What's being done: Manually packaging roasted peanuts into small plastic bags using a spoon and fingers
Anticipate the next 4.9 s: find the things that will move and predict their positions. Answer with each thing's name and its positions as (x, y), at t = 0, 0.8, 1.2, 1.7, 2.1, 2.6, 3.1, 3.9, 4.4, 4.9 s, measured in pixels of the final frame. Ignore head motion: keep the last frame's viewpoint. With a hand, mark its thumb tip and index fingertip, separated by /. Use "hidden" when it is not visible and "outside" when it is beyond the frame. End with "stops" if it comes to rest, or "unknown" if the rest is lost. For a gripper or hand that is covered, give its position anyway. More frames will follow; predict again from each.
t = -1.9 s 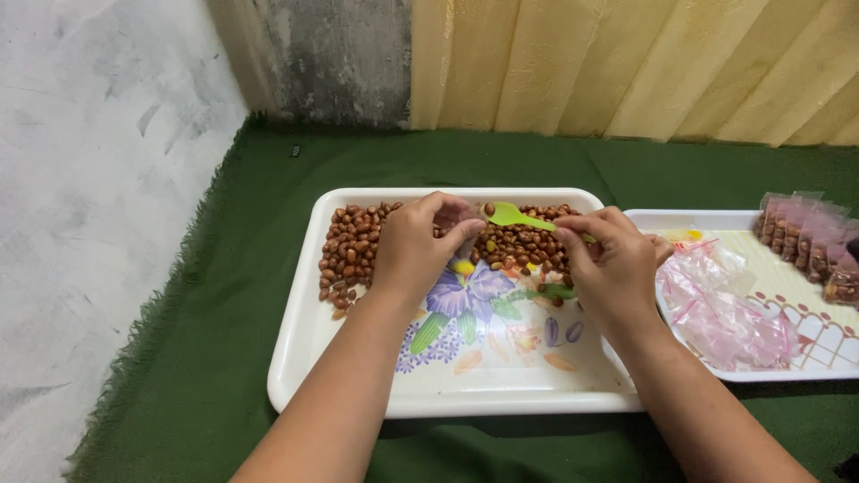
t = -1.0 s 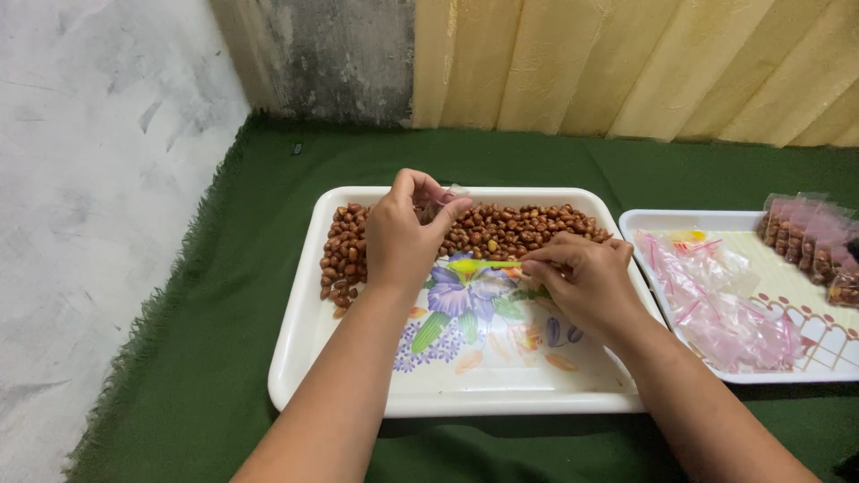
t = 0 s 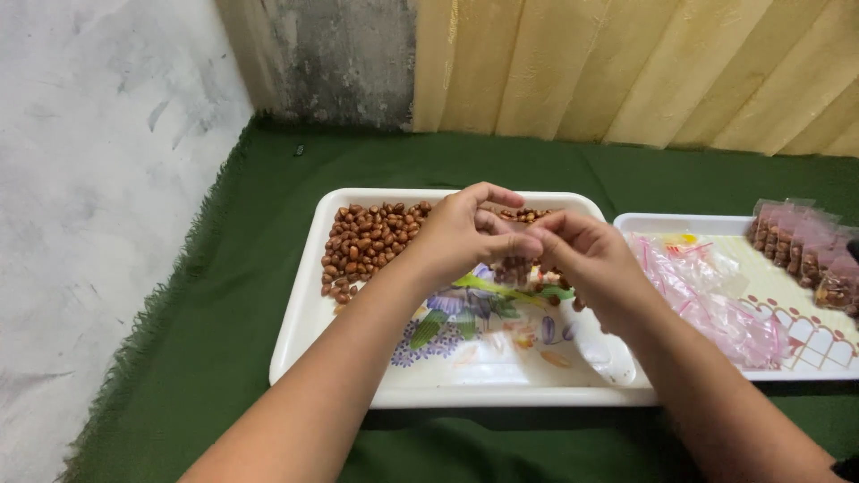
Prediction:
left hand: (542, 252)/(525, 206) (513, 226)/(516, 228) (499, 228)/(500, 231) (518, 245)/(509, 228) (519, 258)/(504, 211) (538, 261)/(528, 244) (527, 259)/(518, 257) (507, 225)/(505, 221) (504, 236)/(505, 232) (515, 242)/(516, 241)

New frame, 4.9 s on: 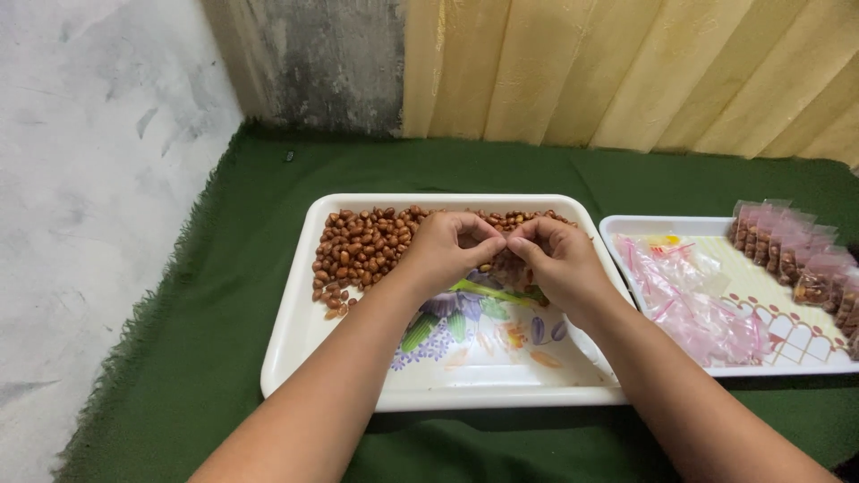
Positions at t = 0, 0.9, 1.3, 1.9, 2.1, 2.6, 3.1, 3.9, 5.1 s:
small clear zip bag: (507, 262) (517, 261) (530, 268) (518, 269) (506, 266) (501, 263) (503, 267) stops
left hand: (502, 245)/(503, 243) (509, 247)/(507, 242) (521, 250)/(517, 245) (511, 251)/(509, 247) (500, 249)/(499, 246) (493, 249)/(494, 247) (493, 254)/(493, 251) stops
right hand: (511, 241)/(507, 243) (534, 259)/(530, 258) (544, 253)/(540, 254) (538, 272)/(536, 260) (511, 258)/(511, 248) (511, 261)/(515, 247) (521, 275)/(524, 255) (524, 264)/(517, 245) (517, 266)/(517, 261)

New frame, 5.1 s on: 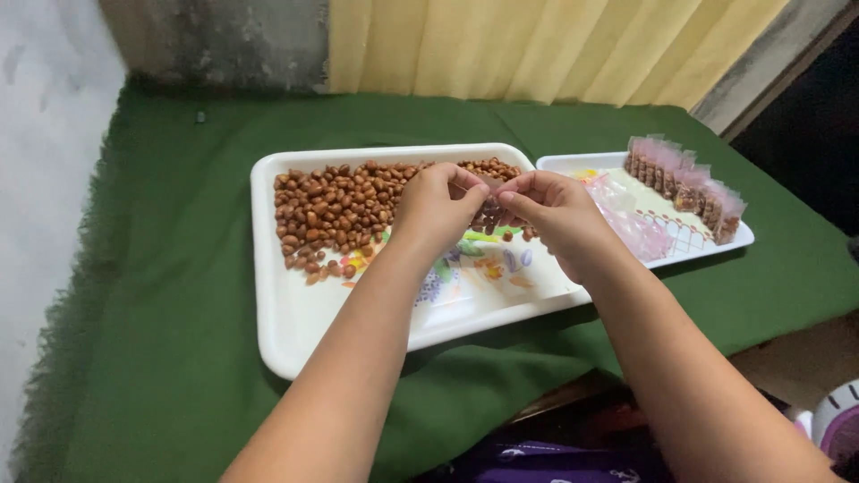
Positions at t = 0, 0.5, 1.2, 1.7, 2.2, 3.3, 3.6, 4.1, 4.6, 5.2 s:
small clear zip bag: (490, 207) (493, 210) (497, 208) (492, 205) (492, 205) (489, 200) (492, 201) (488, 201) (472, 191) (482, 188)
left hand: (481, 192)/(480, 192) (485, 200)/(488, 197) (491, 198)/(491, 195) (484, 192)/(484, 189) (483, 193)/(483, 191) (484, 192)/(485, 189) (486, 192)/(485, 187) (481, 193)/(481, 189) (465, 183)/(460, 181) (478, 176)/(471, 173)
right hand: (499, 200)/(496, 196) (503, 205)/(501, 202) (508, 204)/(505, 200) (501, 197)/(500, 195) (501, 199)/(500, 195) (496, 194)/(495, 191) (503, 196)/(501, 188) (495, 190)/(492, 186) (472, 182)/(471, 179) (481, 174)/(480, 174)

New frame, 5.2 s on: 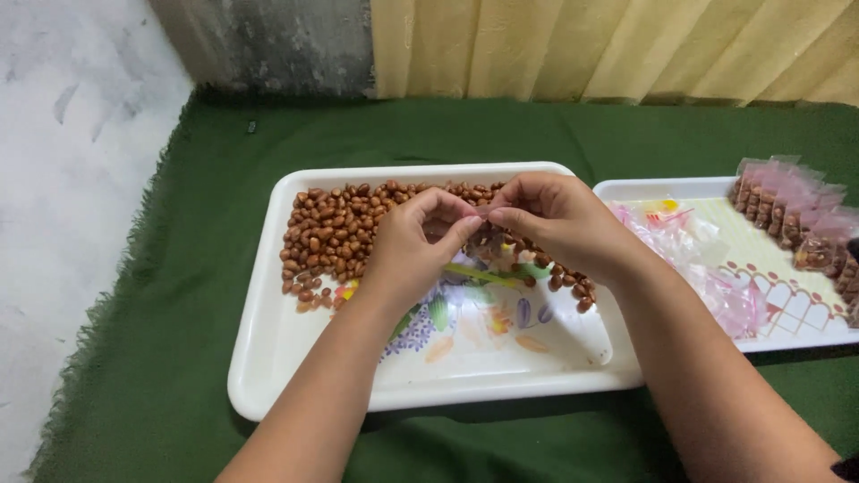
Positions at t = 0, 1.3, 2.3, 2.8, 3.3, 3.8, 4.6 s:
small clear zip bag: (486, 235) (472, 204) (514, 219) (521, 222) (570, 195) (778, 225) outside
left hand: (480, 222)/(474, 217) (463, 180)/(462, 179) (523, 211)/(506, 203) (540, 217)/(522, 216) (578, 191)/(564, 190) (788, 220)/(764, 224) (855, 264)/(820, 248)
right hand: (488, 218)/(488, 217) (480, 185)/(481, 187) (508, 189)/(515, 199) (515, 193)/(519, 202) (577, 172)/(574, 177) (775, 210)/(772, 214) outside/(847, 292)

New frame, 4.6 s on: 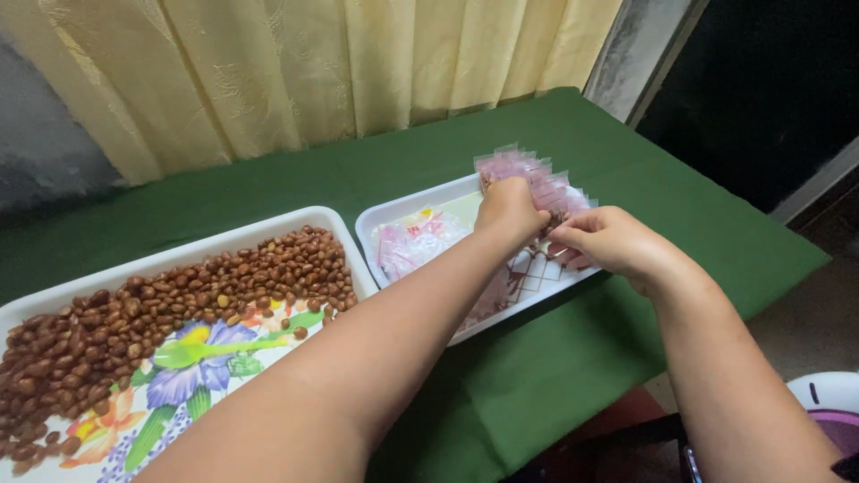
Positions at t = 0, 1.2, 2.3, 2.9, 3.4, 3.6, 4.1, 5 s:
green plastic spoon: (215, 349) (215, 349) (215, 349) (215, 349) (215, 349) (215, 349) (215, 349) (196, 333)
small clear zip bag: hidden (449, 252) (436, 227) (431, 217) (420, 221) (383, 233) (237, 295) (112, 296)
left hand: (548, 219)/(529, 213) (430, 231)/(432, 230) (431, 233)/(425, 226) (426, 225)/(414, 216) (408, 223)/(412, 191) (370, 249)/(378, 218) (250, 323)/(232, 276) (132, 292)/(118, 288)
right hand: (552, 231)/(545, 243) (478, 255)/(472, 252) (452, 213)/(443, 206) (440, 197)/(436, 204) (426, 220)/(427, 217) (394, 229)/(398, 224) (254, 285)/(263, 277) (248, 331)/(244, 324)

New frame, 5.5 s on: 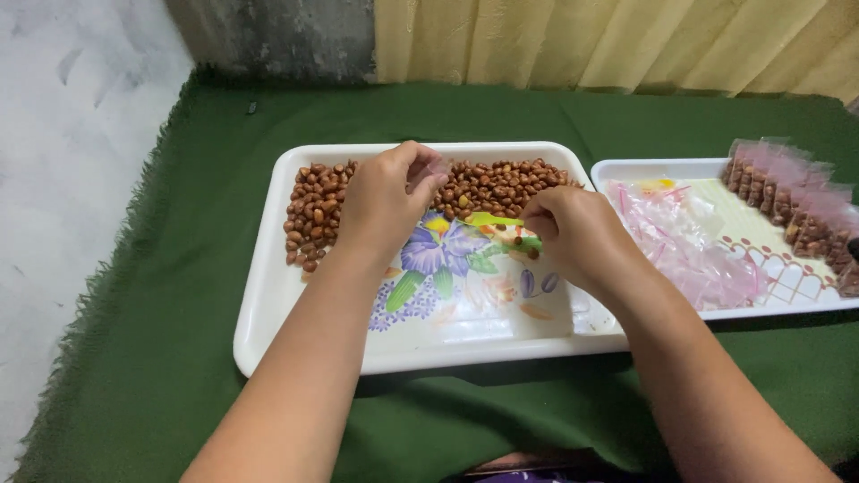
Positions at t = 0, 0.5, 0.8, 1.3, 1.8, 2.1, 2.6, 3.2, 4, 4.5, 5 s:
green plastic spoon: (502, 220) (507, 208) (515, 192) (517, 174) (469, 232) (477, 221) (461, 229) (474, 222) (484, 191) (480, 170) (477, 204)
small clear zip bag: (434, 176) (438, 186) (454, 197) (452, 199) (425, 173) (426, 176) (419, 175) (413, 163) (419, 180) (440, 195) (416, 174)
left hand: (444, 179)/(440, 167) (452, 201)/(446, 180) (468, 210)/(456, 189) (479, 197)/(459, 181) (448, 168)/(419, 152) (440, 162)/(417, 147) (437, 161)/(415, 146) (422, 152)/(411, 146) (436, 172)/(428, 161) (459, 193)/(437, 148) (437, 163)/(417, 136)
right hand: (535, 220)/(530, 225) (543, 211)/(533, 209) (552, 199)/(539, 194) (556, 184)/(541, 173) (506, 232)/(489, 225) (506, 225)/(494, 219) (488, 235)/(475, 227) (509, 227)/(500, 228) (516, 197)/(505, 193) (514, 181)/(500, 171) (503, 197)/(500, 202)

